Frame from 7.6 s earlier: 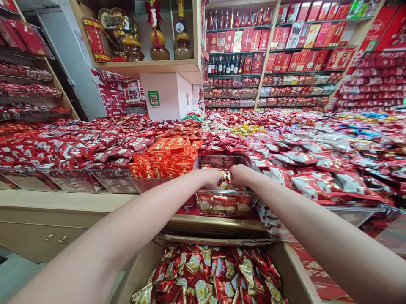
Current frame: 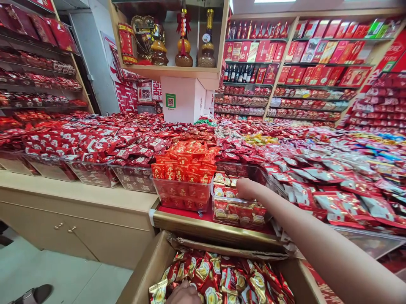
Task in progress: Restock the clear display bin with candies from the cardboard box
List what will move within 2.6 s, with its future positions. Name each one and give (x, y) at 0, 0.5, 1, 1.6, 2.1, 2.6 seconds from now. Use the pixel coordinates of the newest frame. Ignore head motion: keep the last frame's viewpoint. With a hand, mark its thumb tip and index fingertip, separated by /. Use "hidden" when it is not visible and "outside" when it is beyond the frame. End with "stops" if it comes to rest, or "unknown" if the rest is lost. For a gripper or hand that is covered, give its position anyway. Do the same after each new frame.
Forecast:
red and gold wrapped candy: hidden hidden (212, 285) (226, 264) (211, 271) (228, 254)

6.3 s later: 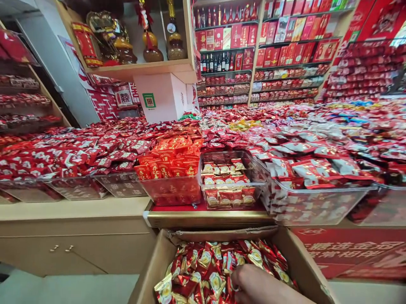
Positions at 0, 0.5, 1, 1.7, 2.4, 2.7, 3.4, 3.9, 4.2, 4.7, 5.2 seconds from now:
red and gold wrapped candy: hidden hidden hidden hidden (227, 248) (227, 243) (220, 245) (220, 255) (231, 185) hidden hidden
red and gold wrapped candy: hidden hidden hidden hidden hidden (209, 264) (205, 264) (205, 280) (203, 263) (201, 258) (203, 257)
right hand: (240, 297)/(237, 294) outside/(230, 289) outside/(225, 274) (231, 299)/(228, 285) (231, 241)/(232, 247) (229, 247)/(230, 243) (229, 249)/(231, 241) (232, 262)/(218, 254) (235, 191)/(228, 185) (219, 167)/(216, 167) (217, 162)/(212, 163)

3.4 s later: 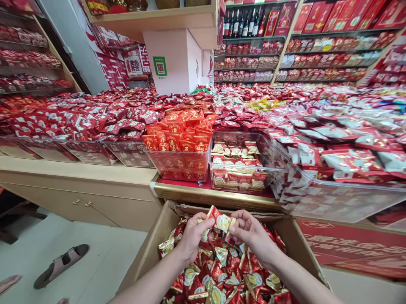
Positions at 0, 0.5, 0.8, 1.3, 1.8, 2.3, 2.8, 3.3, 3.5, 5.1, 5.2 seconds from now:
red and gold wrapped candy: (221, 221) (220, 229) (244, 165) hidden hidden hidden hidden hidden hidden hidden hidden
red and gold wrapped candy: (205, 235) (203, 247) (203, 233) (201, 229) (204, 229) (213, 223) (223, 217) (224, 225) (220, 226) hidden hidden
left hand: (214, 220)/(209, 224) (211, 221)/(210, 228) (205, 224)/(205, 214) (205, 237)/(205, 216) (207, 232)/(205, 215) (223, 237)/(220, 206) (223, 225)/(214, 205) (217, 224)/(212, 213) (214, 224)/(210, 214) (203, 260)/(205, 242) (203, 256)/(204, 237)
right hand: (230, 226)/(233, 219) (232, 237)/(219, 228) (247, 172)/(240, 164) (230, 147)/(226, 146) (229, 140)/(223, 141) (217, 229)/(219, 223) (229, 216)/(229, 217) (228, 214)/(231, 226) (225, 228)/(224, 220) (212, 239)/(209, 235) (219, 256)/(214, 243)

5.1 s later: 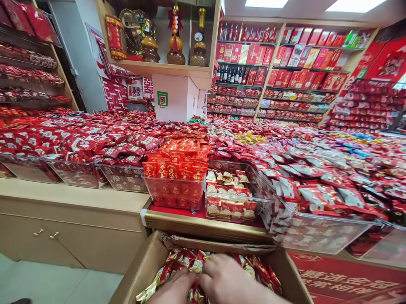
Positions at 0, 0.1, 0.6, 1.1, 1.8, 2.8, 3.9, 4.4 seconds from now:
red and gold wrapped candy: hidden hidden hidden (203, 262) (205, 259) (214, 178) hidden hidden
left hand: outside/(199, 285) outside/(197, 278) outside/(201, 282) (207, 264)/(204, 261) (208, 257)/(207, 258) (202, 274)/(201, 271) (183, 287)/(185, 272) (198, 269)/(199, 258)
right hand: (209, 279)/(205, 274) (215, 303)/(209, 285) (223, 301)/(206, 271) (208, 286)/(205, 273) (210, 259)/(211, 266) (216, 174)/(217, 175) (204, 206)/(207, 208) (206, 294)/(201, 275)

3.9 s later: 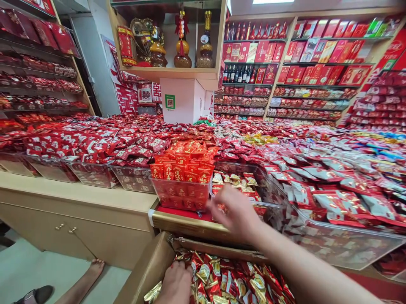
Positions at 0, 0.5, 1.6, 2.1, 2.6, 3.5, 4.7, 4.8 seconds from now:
red and gold wrapped candy: hidden (207, 266) (241, 207) (235, 176) (234, 176) (233, 179) (237, 178) (237, 179)
left hand: (189, 289)/(191, 273) (204, 271)/(205, 261) (202, 239)/(203, 232) (235, 190)/(239, 187) (239, 177)/(236, 176) (230, 192)/(227, 189) (224, 197)/(229, 195) (225, 197)/(229, 196)
right hand: (210, 209)/(213, 211) (212, 298)/(207, 278) (250, 206)/(245, 202) (238, 192)/(234, 189) (237, 187)/(235, 181) (230, 193)/(229, 189) (239, 194)/(235, 194) (239, 196)/(236, 198)

